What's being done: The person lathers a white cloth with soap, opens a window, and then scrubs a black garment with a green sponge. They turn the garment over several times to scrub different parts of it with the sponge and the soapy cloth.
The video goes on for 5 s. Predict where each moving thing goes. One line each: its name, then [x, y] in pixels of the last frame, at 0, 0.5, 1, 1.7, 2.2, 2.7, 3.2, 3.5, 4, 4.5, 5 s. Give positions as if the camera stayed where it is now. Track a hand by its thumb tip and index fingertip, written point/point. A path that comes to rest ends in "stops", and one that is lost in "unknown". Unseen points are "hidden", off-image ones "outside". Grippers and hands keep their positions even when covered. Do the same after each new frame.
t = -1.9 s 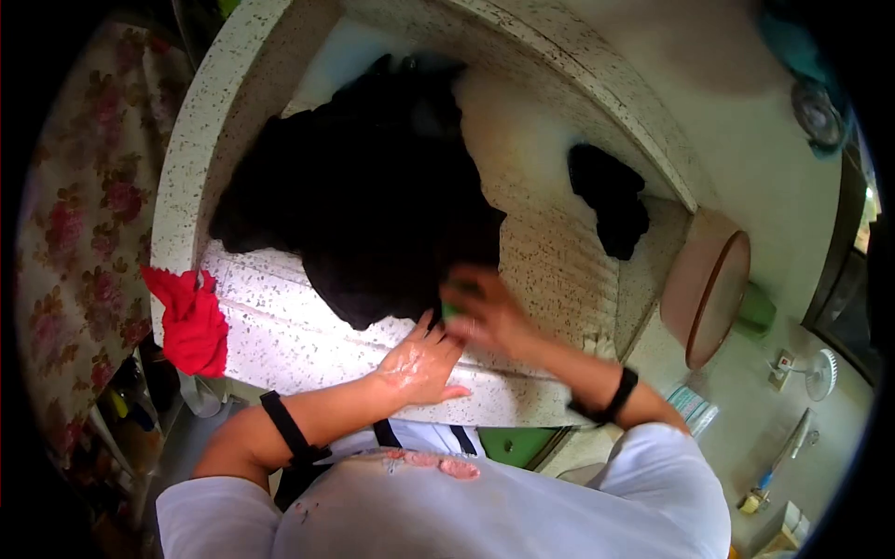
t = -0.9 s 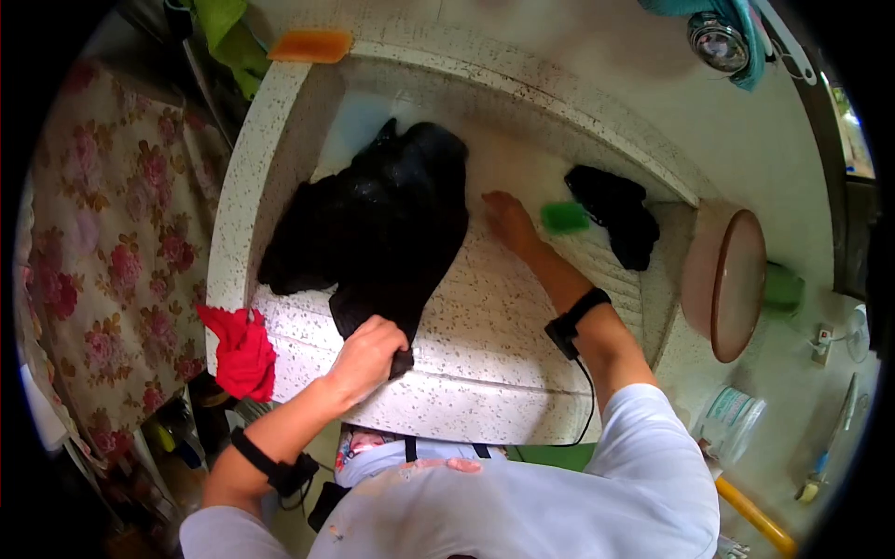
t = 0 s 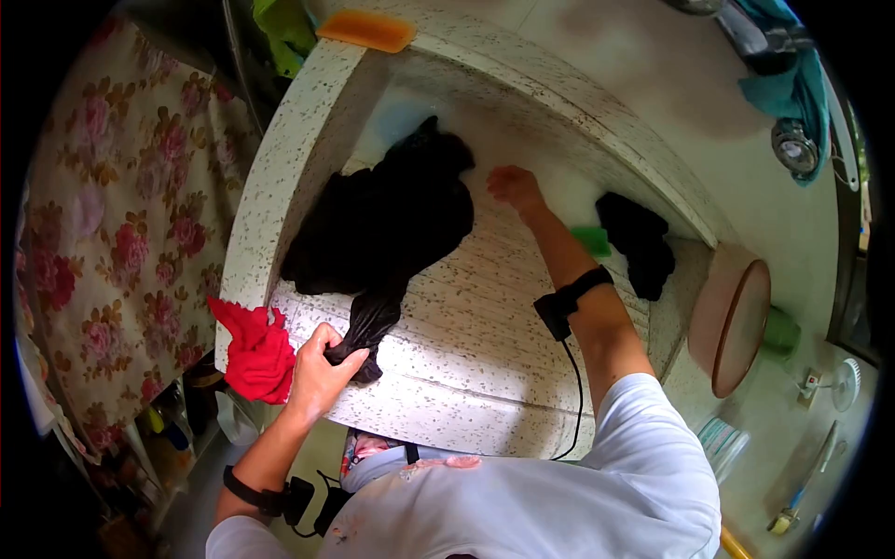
large black garment: [387, 231] [380, 224] [393, 245] [419, 239] [391, 233] [387, 232] [401, 232] [407, 232] [398, 239] stops
green scrubbing sponge: [590, 240] [590, 240] [590, 240] [562, 230] [486, 225] [473, 191] [529, 212] [515, 229] [470, 255] [590, 213] [495, 229]
left hand: [361, 354]/[334, 354] [356, 352]/[334, 356] [282, 238]/[270, 238] [416, 377]/[416, 347] [406, 399]/[410, 354] [409, 402]/[407, 352] [434, 374]/[425, 341] [458, 359]/[460, 305] [414, 407]/[418, 351] [359, 367]/[358, 330] [494, 313]/[495, 305]
right hand: [483, 181]/[488, 171] [502, 154]/[500, 152] [616, 156]/[615, 147] [550, 255]/[556, 215] [459, 251]/[465, 234] [454, 204]/[462, 193] [516, 218]/[526, 205] [491, 241]/[505, 220] [459, 271]/[480, 250] [573, 209]/[593, 200] [488, 241]/[491, 211]

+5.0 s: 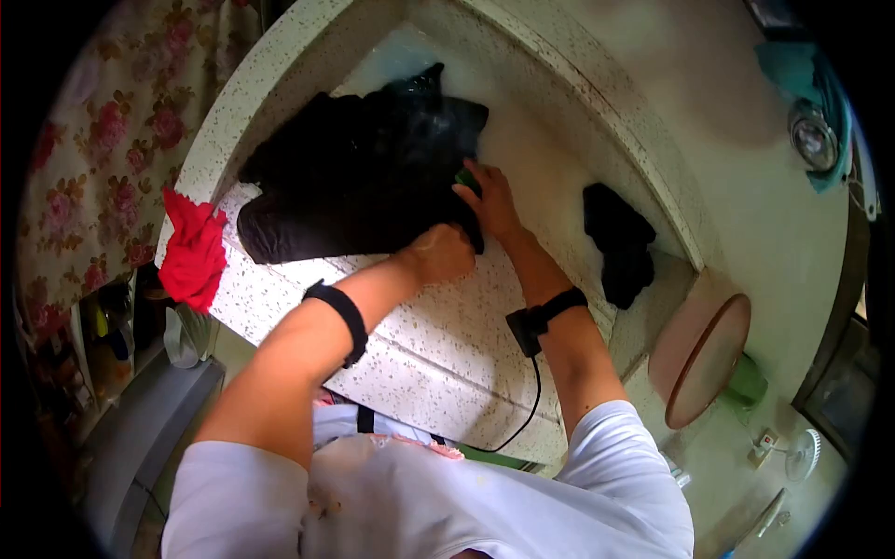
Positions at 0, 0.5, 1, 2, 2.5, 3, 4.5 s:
large black garment: [366, 175] [367, 197] [366, 202] [357, 190] [364, 172] [369, 171] [400, 184]
green scrubbing sponge: [467, 180] [464, 137] [469, 142] [424, 243] [406, 301] [414, 322] [407, 307]
left hand: [445, 269]/[449, 261] [447, 389]/[449, 340] [441, 393]/[454, 340] [415, 379]/[414, 322] [411, 380]/[414, 325] [408, 382]/[413, 320] [420, 394]/[429, 339]
right hand: [457, 191]/[468, 163] [446, 156]/[466, 134] [457, 159]/[476, 138] [414, 258]/[424, 212] [398, 270]/[396, 225] [398, 289]/[399, 238] [396, 279]/[393, 231]

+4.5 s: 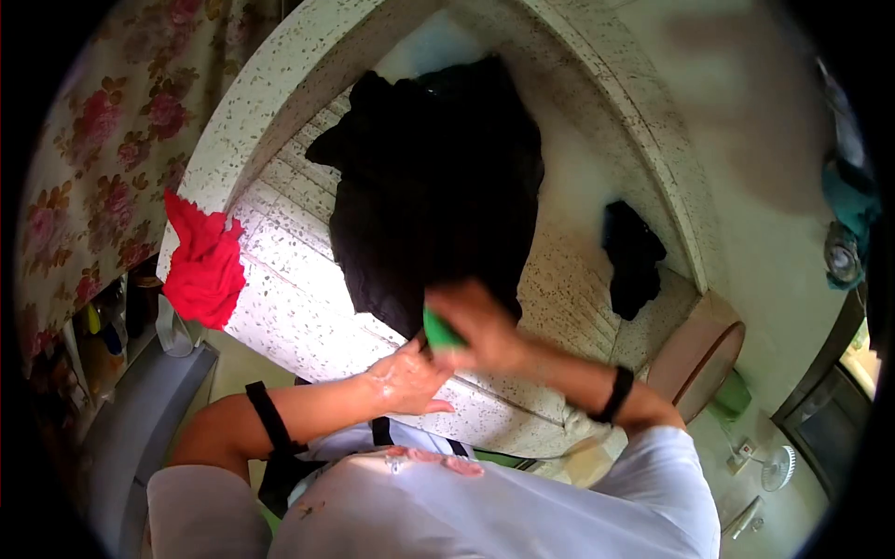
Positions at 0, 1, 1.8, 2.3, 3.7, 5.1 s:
large black garment: [436, 196] [447, 195] [461, 219] [457, 220] [467, 199] [463, 197]
green scrubbing sponge: [442, 328] [595, 201] [465, 178] [452, 137] [401, 271] [600, 202]
left hand: [452, 412]/[461, 359] [453, 300]/[460, 267] [440, 411]/[442, 351] [439, 409]/[443, 350] [416, 383]/[410, 328] [426, 361]/[409, 321]
right hand: [435, 302]/[434, 252] [568, 184]/[594, 182] [438, 208]/[462, 172] [426, 167]/[450, 137] [398, 284]/[409, 227] [586, 189]/[610, 194]

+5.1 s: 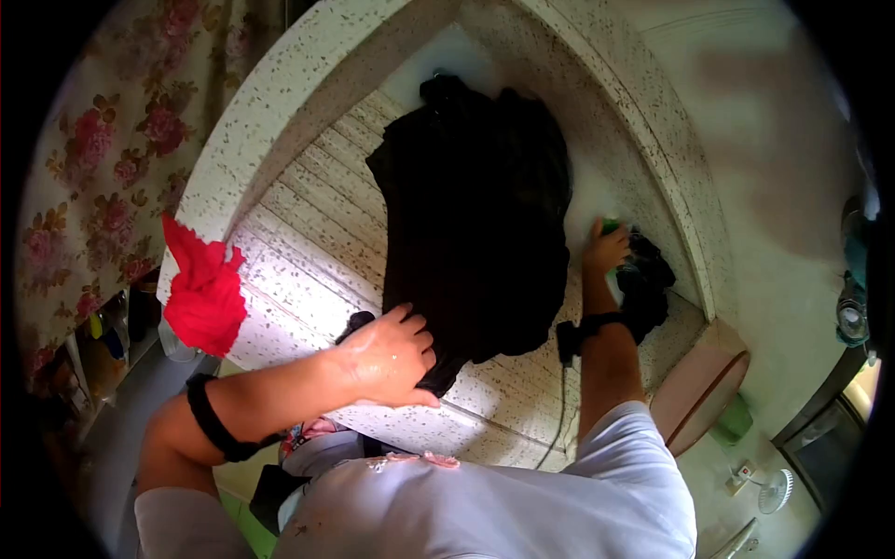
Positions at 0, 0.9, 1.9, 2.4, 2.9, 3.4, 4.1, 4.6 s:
large black garment: [473, 231] [444, 253] [460, 273] [467, 288] [464, 269] [491, 280] [455, 268] [462, 292]
green scrubbing sponge: [611, 228] [443, 227] [542, 290] [468, 234] [516, 123] [384, 259] [474, 85] [479, 228]
left hand: [430, 399]/[414, 357] [370, 391]/[378, 326] [415, 394]/[419, 327] [395, 421]/[406, 357] [408, 375]/[412, 332] [396, 407]/[397, 338] [399, 394]/[401, 328] [399, 286]/[396, 230]
right hand: [598, 214]/[622, 220] [446, 232]/[473, 212] [508, 295]/[529, 267] [457, 253]/[478, 226] [484, 127]/[515, 110] [377, 282]/[387, 231] [451, 91]/[480, 73] [458, 235]/[482, 203]

